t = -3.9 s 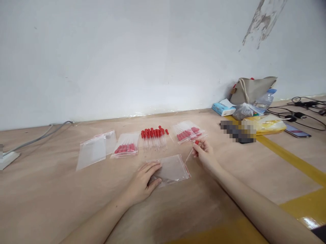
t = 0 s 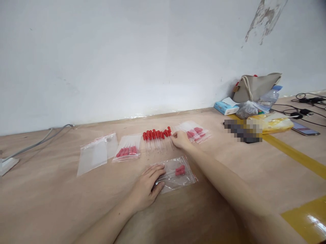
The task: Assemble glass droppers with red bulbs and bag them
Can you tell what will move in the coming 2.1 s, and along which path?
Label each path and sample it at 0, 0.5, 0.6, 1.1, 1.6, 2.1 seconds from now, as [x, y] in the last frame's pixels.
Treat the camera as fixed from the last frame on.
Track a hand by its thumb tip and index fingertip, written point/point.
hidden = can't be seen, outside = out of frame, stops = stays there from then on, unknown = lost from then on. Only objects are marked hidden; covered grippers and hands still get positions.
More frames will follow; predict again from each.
glass dropper with red bulb: [170, 136] [195, 146] [200, 153] [189, 158] [182, 162] [172, 166]
right hand: [173, 138]/[172, 140] [195, 151]/[196, 133] [199, 156]/[198, 138] [194, 153]/[195, 150] [187, 162]/[184, 159] [185, 166]/[184, 159]

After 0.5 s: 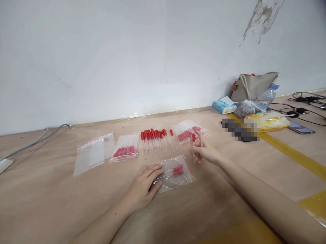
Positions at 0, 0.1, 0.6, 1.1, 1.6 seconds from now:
glass dropper with red bulb: [194, 146] [198, 153] [187, 157] [180, 162] [170, 166]
right hand: [193, 151]/[194, 132] [197, 156]/[197, 137] [192, 153]/[193, 149] [185, 162]/[182, 159] [183, 166]/[182, 159]

